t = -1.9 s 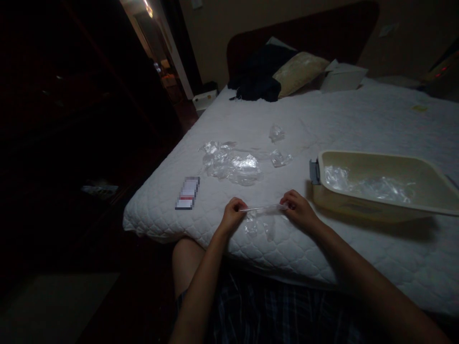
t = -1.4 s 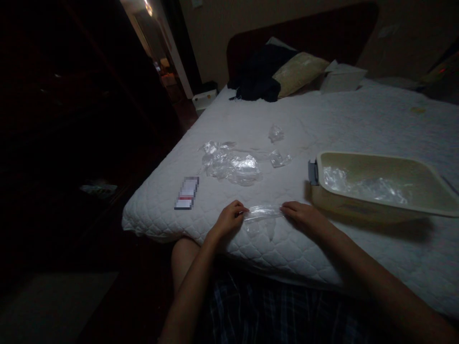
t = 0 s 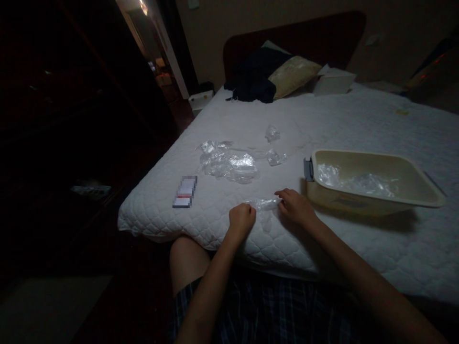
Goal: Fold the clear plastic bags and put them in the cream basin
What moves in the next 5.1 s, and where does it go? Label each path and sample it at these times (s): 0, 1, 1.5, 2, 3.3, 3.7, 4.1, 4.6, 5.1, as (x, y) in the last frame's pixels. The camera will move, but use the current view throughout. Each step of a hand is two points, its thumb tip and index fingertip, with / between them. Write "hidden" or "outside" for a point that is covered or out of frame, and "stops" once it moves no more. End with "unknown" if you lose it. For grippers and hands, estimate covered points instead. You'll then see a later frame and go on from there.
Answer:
clear plastic bag: (265, 208) (258, 207) (261, 207) (263, 208) (264, 211) (261, 214) (263, 216) stops
left hand: (252, 209)/(250, 213) (250, 206)/(249, 211) (239, 205)/(238, 208) (247, 208)/(243, 207) (249, 212)/(249, 205) (239, 214)/(245, 212) (243, 221)/(250, 214) (244, 231)/(250, 222) (250, 229)/(253, 222)
right hand: (281, 202)/(275, 196) (271, 199)/(271, 202) (283, 195)/(286, 197) unknown

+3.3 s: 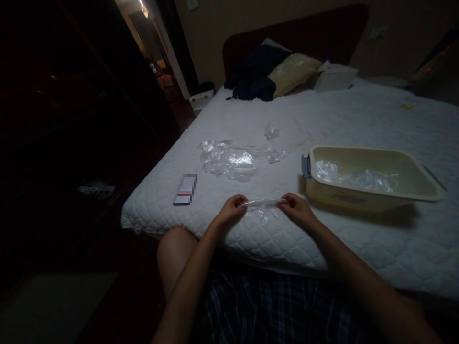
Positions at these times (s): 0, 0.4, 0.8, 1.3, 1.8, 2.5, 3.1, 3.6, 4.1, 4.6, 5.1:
clear plastic bag: (263, 207) (260, 211) (262, 213) (262, 218) (260, 215) (261, 210) (256, 206) (255, 206) (255, 208) (256, 206) (255, 196)
left hand: (247, 208)/(248, 202) (238, 211)/(244, 208) (242, 217)/(248, 211) (243, 227)/(248, 219) (248, 225)/(251, 219) (245, 216)/(248, 213) (251, 230)/(255, 223) (242, 212)/(249, 207) (250, 213)/(254, 208) (251, 208)/(252, 208) (253, 198)/(252, 203)
right hand: (278, 204)/(281, 202) (281, 210)/(281, 210) (284, 214)/(279, 214) (284, 223)/(278, 215) (270, 204)/(267, 205) (279, 210)/(279, 213) (263, 194)/(262, 195) (270, 207)/(264, 200) (267, 213)/(259, 208) (264, 208)/(261, 206) (263, 201)/(264, 199)

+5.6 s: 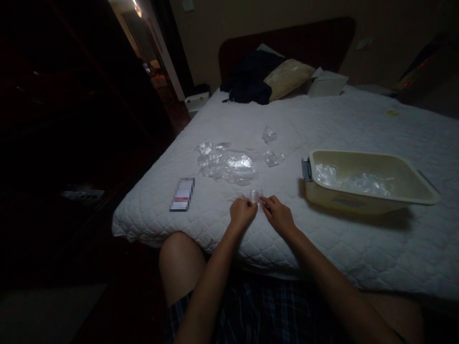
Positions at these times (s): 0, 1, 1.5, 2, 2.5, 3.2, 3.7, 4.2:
clear plastic bag: (255, 198) (258, 198) (261, 199) (259, 211) (256, 217) (275, 196) (380, 162) (359, 173)
left hand: (256, 202)/(251, 206) (255, 210)/(262, 204) (254, 206)/(259, 202) (253, 211)/(252, 210) (251, 214)/(251, 213) (249, 208)/(249, 207) stops
right hand: (265, 206)/(261, 199) (265, 207)/(261, 202) (272, 202)/(272, 196) (275, 209)/(275, 200) (260, 213)/(259, 207) (281, 194)/(281, 196) (383, 159)/(386, 161) (361, 173)/(367, 174)

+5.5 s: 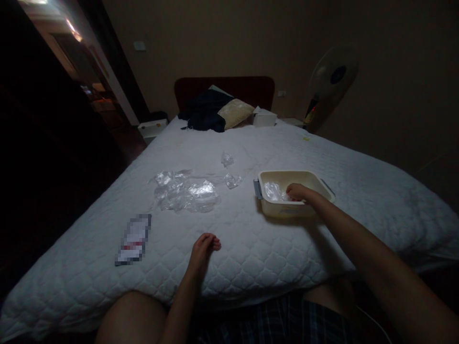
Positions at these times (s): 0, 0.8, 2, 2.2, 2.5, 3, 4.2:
clear plastic bag: hidden hidden (202, 195) (203, 196) (222, 190) (214, 224) (226, 238)
left hand: (214, 236)/(214, 238) (212, 236)/(213, 239) (193, 221)/(196, 222) (193, 222)/(196, 222) (193, 222)/(196, 223) (213, 225)/(211, 222) (217, 233)/(216, 228)

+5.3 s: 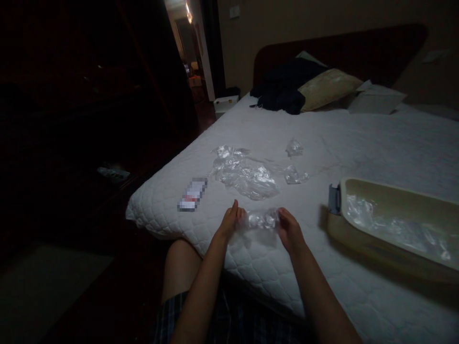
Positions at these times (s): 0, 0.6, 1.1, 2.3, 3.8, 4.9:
clear plastic bag: (258, 225) (254, 228) (256, 222) (261, 237) (272, 241) (275, 230)
left hand: (238, 200)/(239, 220) (253, 217)/(252, 209) (238, 201)/(245, 207) (246, 205)/(246, 209) (254, 207)/(252, 213) (251, 204)/(250, 212)
right hand: (278, 211)/(278, 215) (272, 211)/(273, 218) (294, 205)/(282, 207) (278, 212)/(275, 216) (308, 255)/(301, 246) (319, 251)/(323, 250)

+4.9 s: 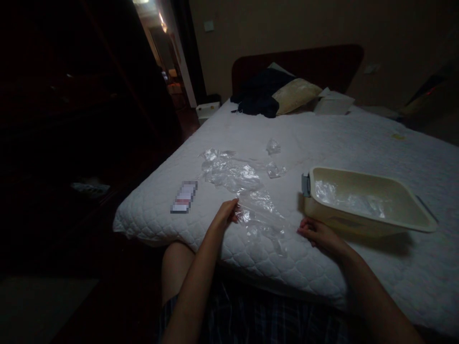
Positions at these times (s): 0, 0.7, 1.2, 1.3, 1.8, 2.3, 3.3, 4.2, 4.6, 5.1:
clear plastic bag: (263, 219) (257, 225) (254, 224) (254, 224) (256, 222) (257, 226) (261, 227) stops
left hand: (240, 199)/(240, 207) (238, 222)/(239, 218) (253, 232)/(256, 222) (254, 232)/(256, 222) (255, 232)/(256, 223) (257, 233)/(258, 222) (238, 223)/(245, 213) (236, 228)/(245, 220) stops
right hand: (299, 229)/(302, 229) (287, 233)/(288, 233) (276, 235)/(276, 229) (277, 236)/(277, 230) (274, 232)/(276, 233) (281, 232)/(287, 236) (291, 227)/(295, 235) (290, 231)/(292, 233) (302, 241)/(304, 241) (294, 236)/(300, 240)

